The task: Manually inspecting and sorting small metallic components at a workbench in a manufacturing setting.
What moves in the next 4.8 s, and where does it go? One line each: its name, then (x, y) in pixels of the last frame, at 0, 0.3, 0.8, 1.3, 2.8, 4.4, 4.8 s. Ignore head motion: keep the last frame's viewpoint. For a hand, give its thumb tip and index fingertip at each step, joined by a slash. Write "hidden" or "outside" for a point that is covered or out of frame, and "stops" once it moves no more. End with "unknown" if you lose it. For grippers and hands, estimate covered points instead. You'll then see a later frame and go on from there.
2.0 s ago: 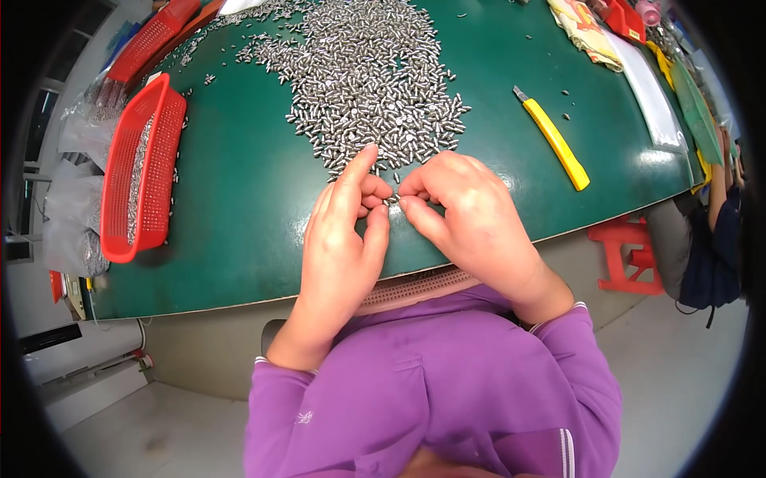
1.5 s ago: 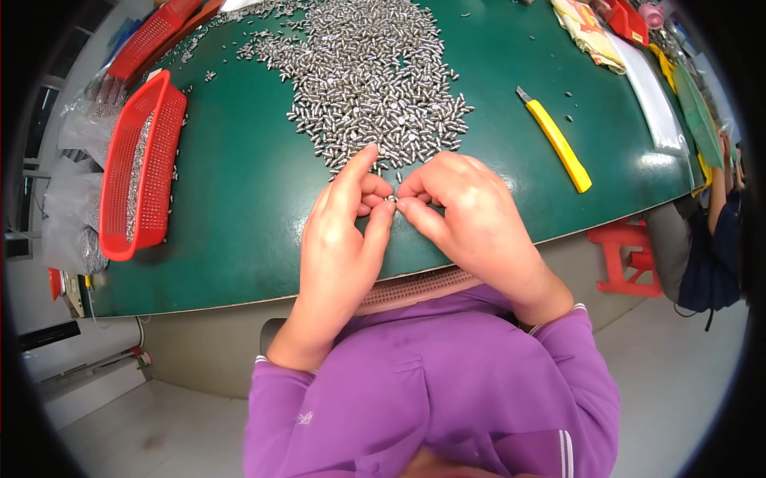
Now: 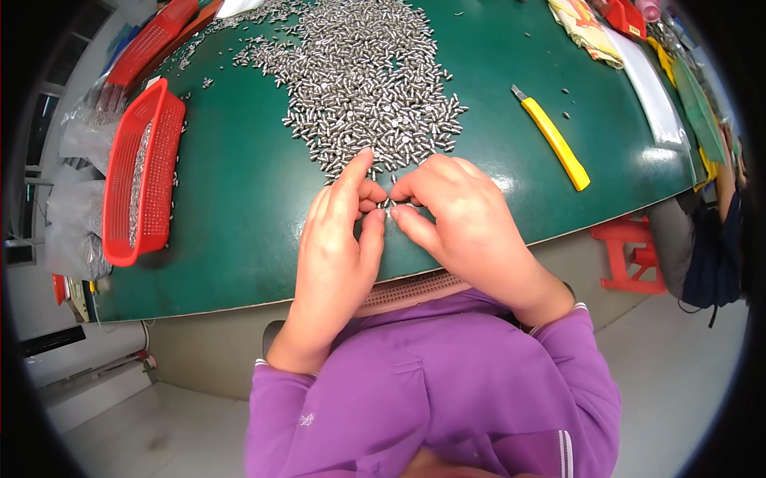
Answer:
left hand: (373, 210)/(369, 151) (375, 204)/(367, 147) (378, 214)/(371, 155) (379, 215)/(366, 149) (367, 215)/(346, 147) (372, 219)/(364, 161) (374, 222)/(368, 161)

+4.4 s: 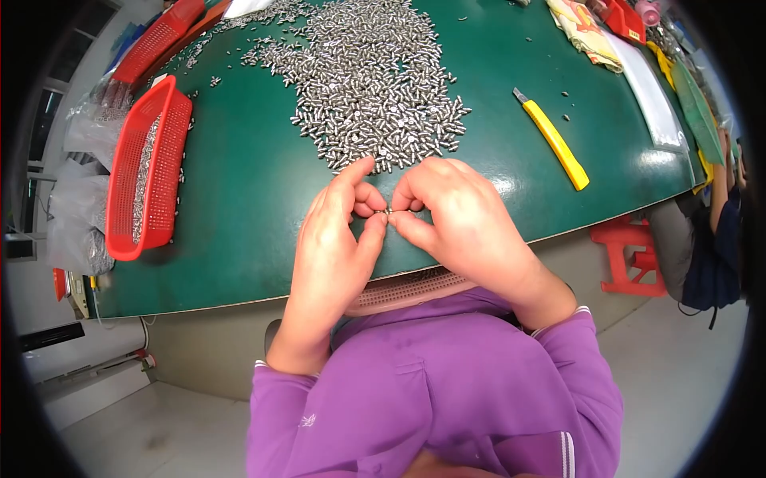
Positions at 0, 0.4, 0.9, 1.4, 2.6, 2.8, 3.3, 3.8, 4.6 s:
left hand: (377, 216)/(370, 159) (379, 220)/(374, 159) (377, 226)/(369, 155) (355, 213)/(342, 147) (373, 201)/(368, 141) (371, 203)/(361, 147) (369, 204)/(359, 149) (370, 205)/(355, 147) (367, 206)/(358, 142)
right hand: (401, 213)/(410, 207) (404, 218)/(411, 209) (406, 220)/(409, 205) (393, 232)/(394, 214) (400, 200)/(406, 190) (400, 207)/(411, 198) (397, 211)/(398, 199) (404, 201)/(406, 193) (401, 181)/(405, 178)

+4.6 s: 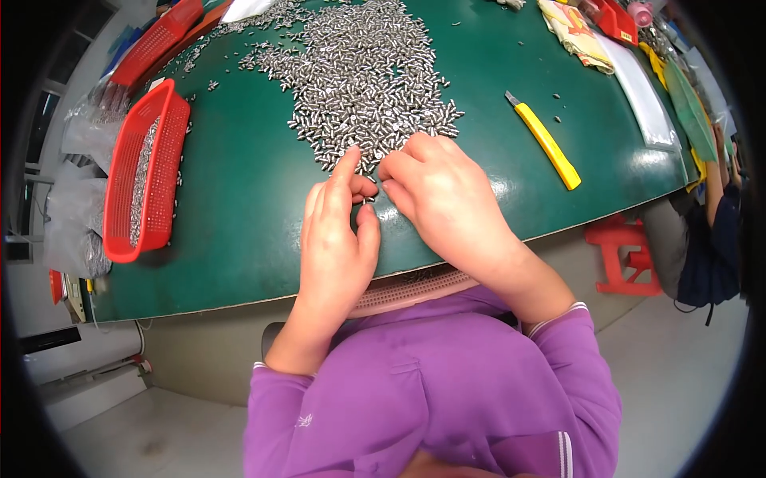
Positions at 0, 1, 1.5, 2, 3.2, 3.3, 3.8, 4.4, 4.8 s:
bunch of small silver metal pins: (369, 200) (365, 206) (373, 209) (378, 215) (384, 227) (400, 258) hidden hidden hidden
left hand: (362, 209)/(354, 146) (357, 213)/(326, 143) (367, 217)/(345, 151) (370, 221)/(358, 166) (373, 233)/(373, 176) (387, 264)/(395, 206) (361, 197)/(343, 132) (366, 209)/(349, 144) (371, 210)/(355, 148)
right hand: (395, 184)/(399, 181) (394, 212)/(387, 202) (391, 211)/(391, 203) (393, 220)/(397, 208) (395, 237)/(402, 222) (411, 261)/(419, 245) (387, 191)/(387, 182) (400, 198)/(393, 194) (395, 210)/(390, 198)

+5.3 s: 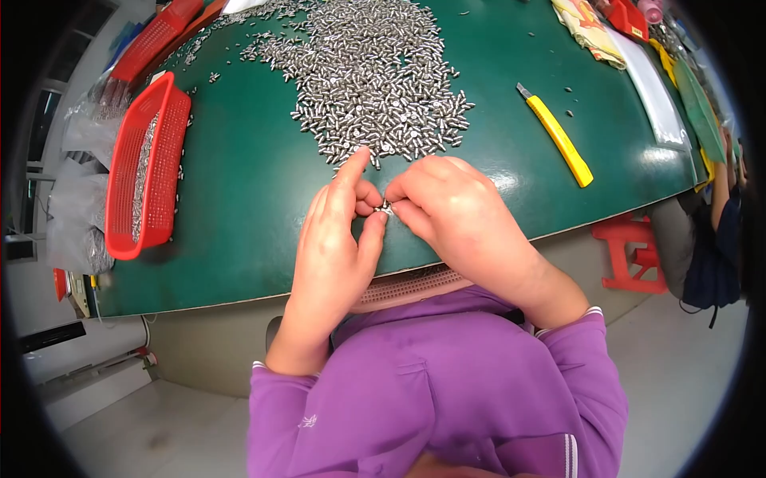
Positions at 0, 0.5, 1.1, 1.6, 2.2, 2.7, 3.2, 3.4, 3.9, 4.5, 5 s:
left hand: (376, 214)/(366, 147) (376, 216)/(361, 137) (369, 211)/(357, 131) (369, 205)/(356, 133) (376, 213)/(365, 147) (371, 217)/(355, 142) (335, 207)/(315, 140) (353, 199)/(343, 136) (382, 190)/(374, 122) (386, 204)/(376, 132) (388, 204)/(382, 139)
right hand: (403, 208)/(401, 195) (402, 208)/(398, 190) (405, 204)/(402, 192) (406, 198)/(402, 185) (399, 210)/(400, 196) (399, 216)/(399, 197) (389, 224)/(389, 209) (421, 264)/(420, 253) (432, 174)/(428, 157) (420, 194)/(411, 179) (420, 196)/(429, 186)

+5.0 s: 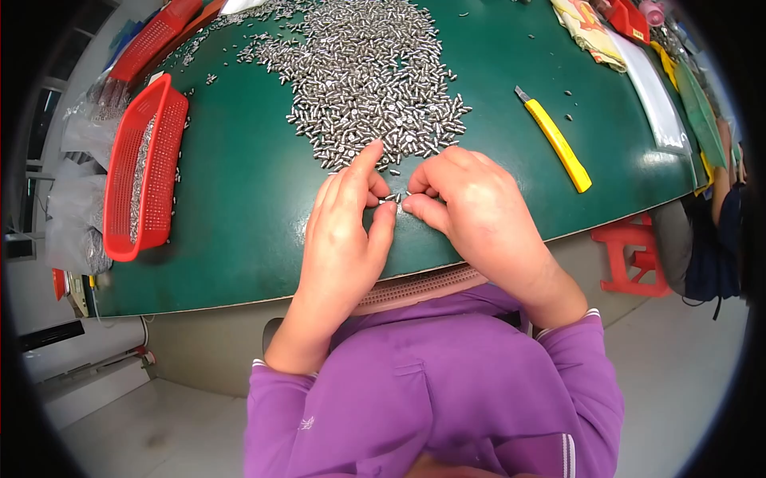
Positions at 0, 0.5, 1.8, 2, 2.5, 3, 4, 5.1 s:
bunch of small silver metal pins: (394, 198) (396, 200) (390, 199) (386, 199) (386, 205) (382, 211) (387, 207) hidden
left hand: (384, 208)/(378, 143) (376, 210)/(378, 149) (371, 212)/(361, 143) (374, 208)/(359, 140) (376, 209)/(363, 147) (370, 213)/(370, 155) (367, 213)/(359, 153) (365, 194)/(357, 142)
right hand: (416, 201)/(425, 191) (403, 211)/(411, 188) (410, 203)/(398, 181) (404, 201)/(397, 182) (397, 207)/(401, 197) (394, 213)/(399, 201) (395, 218)/(399, 198) (413, 192)/(407, 164)

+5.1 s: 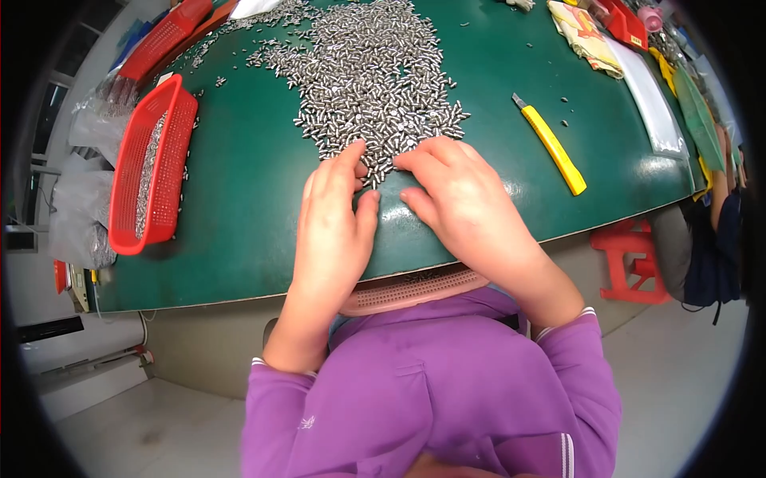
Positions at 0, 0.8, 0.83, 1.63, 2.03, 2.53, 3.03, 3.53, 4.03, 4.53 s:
bunch of small silver metal pins: hidden (392, 203) (392, 203) (387, 215) (385, 214) (386, 220) (384, 223) stops
left hand: (367, 196)/(360, 145) (378, 212)/(382, 155) (378, 212)/(382, 155) (367, 216)/(382, 166) (370, 216)/(382, 172) (369, 223)/(374, 174) (369, 225)/(368, 174) (373, 231)/(367, 178) (373, 232)/(377, 184) (369, 237)/(372, 191)
right hand: (412, 194)/(407, 166) (414, 206)/(414, 200) (413, 207)/(413, 200) (401, 211)/(404, 199) (400, 221)/(408, 206) (399, 231)/(407, 216) (400, 230)/(411, 219) (398, 228)/(411, 217) (396, 229)/(401, 223) (392, 235)/(397, 223)

